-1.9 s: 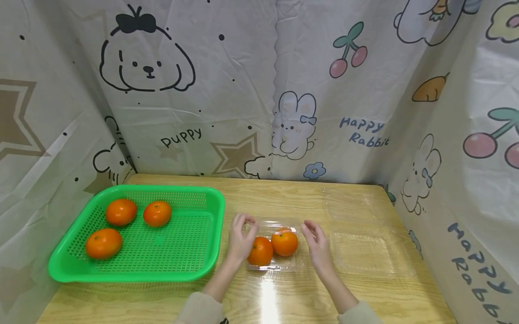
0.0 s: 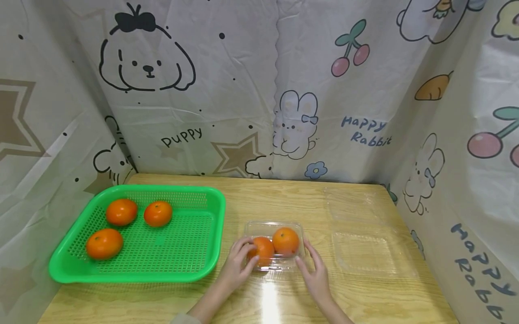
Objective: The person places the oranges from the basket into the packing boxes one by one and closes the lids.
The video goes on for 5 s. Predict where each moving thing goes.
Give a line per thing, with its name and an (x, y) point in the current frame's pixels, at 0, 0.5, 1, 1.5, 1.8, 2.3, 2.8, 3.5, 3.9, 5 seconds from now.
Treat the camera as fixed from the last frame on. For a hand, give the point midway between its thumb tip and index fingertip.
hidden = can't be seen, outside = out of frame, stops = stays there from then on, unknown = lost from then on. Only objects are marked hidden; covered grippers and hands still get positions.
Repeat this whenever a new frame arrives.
left hand: (252, 249) (253, 251) (245, 251) (240, 250) (242, 261) (245, 263) (245, 262) (242, 259) (240, 251) (254, 252)
right hand: (294, 246) (292, 248) (297, 249) (298, 253) (294, 262) (295, 263) (296, 264) (295, 262) (298, 254) (286, 254)

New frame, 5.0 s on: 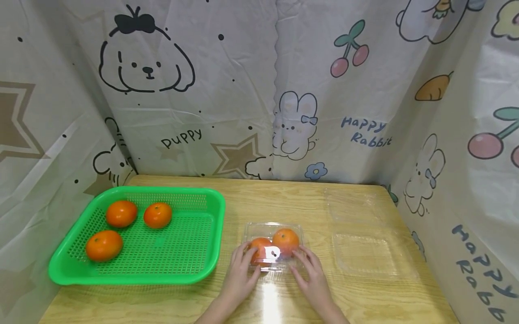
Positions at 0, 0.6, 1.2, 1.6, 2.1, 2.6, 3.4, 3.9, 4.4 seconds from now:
clear plastic clamshell box with two oranges: (274, 248) (275, 239) (275, 229) (277, 223) (278, 217) (278, 210) (278, 202) (277, 198) (277, 195)
left hand: (253, 253) (254, 245) (256, 235) (257, 228) (259, 221) (260, 213) (259, 205) (260, 201) (260, 199)
right hand: (286, 256) (285, 248) (286, 238) (287, 230) (287, 223) (287, 216) (286, 208) (285, 204) (285, 201)

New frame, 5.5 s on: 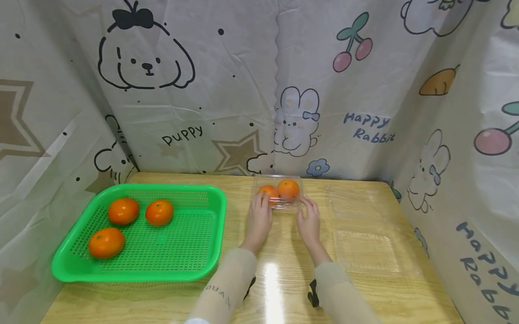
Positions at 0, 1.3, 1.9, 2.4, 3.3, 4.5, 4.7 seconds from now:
empty clear plastic clamshell box: (365, 229) (365, 229) (365, 229) (365, 230) (362, 230) (355, 237) (355, 239)
left hand: (264, 199) (312, 229) (329, 239) (333, 244) (332, 249) (330, 257) (329, 258)
right hand: (292, 202) (357, 222) (382, 229) (387, 226) (383, 217) (378, 220) (377, 222)

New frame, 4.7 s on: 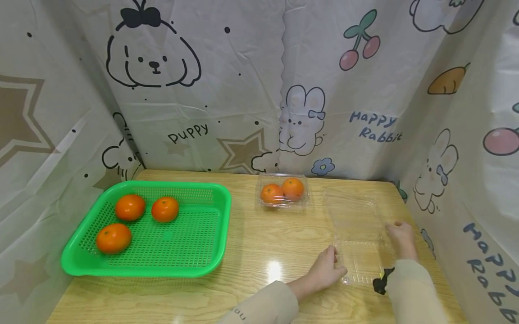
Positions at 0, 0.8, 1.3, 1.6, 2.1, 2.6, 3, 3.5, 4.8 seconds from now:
empty clear plastic clamshell box: (359, 238) (358, 240) (353, 236) (349, 234) (343, 234) (336, 235) (330, 234) (322, 233) (301, 227)
left hand: (334, 257) (329, 259) (323, 261) (319, 262) (313, 263) (306, 263) (300, 263) (290, 261) (266, 254)
right hand: (382, 222) (379, 222) (372, 222) (367, 221) (362, 221) (355, 220) (349, 219) (343, 218) (323, 215)

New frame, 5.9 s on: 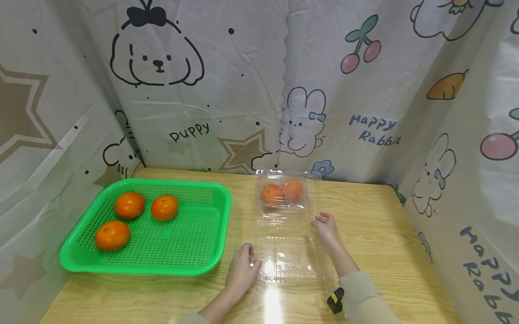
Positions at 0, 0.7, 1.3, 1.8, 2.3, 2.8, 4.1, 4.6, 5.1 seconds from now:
left hand: (251, 252) (249, 251) (248, 251) (248, 249) (249, 245) (241, 238) (163, 219) (135, 222) (124, 228)
right hand: (309, 216) (312, 226) (312, 237) (311, 238) stops

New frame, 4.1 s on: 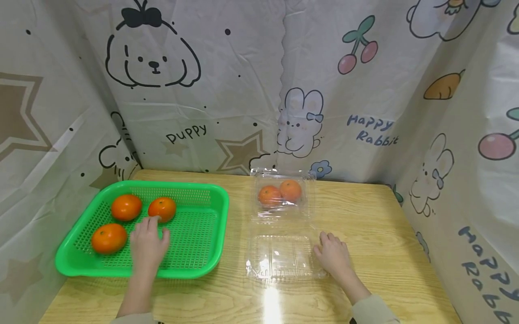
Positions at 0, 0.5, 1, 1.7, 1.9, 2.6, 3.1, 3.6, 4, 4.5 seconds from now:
orange: (109, 238) (109, 238) (109, 238) (110, 238) (110, 237) (112, 237) (119, 235) (135, 225) (149, 218) (169, 213)
left hand: (160, 222) (132, 225) (120, 230) (117, 229) (116, 229) (117, 230) (125, 229) (140, 220) (153, 214) (172, 208)

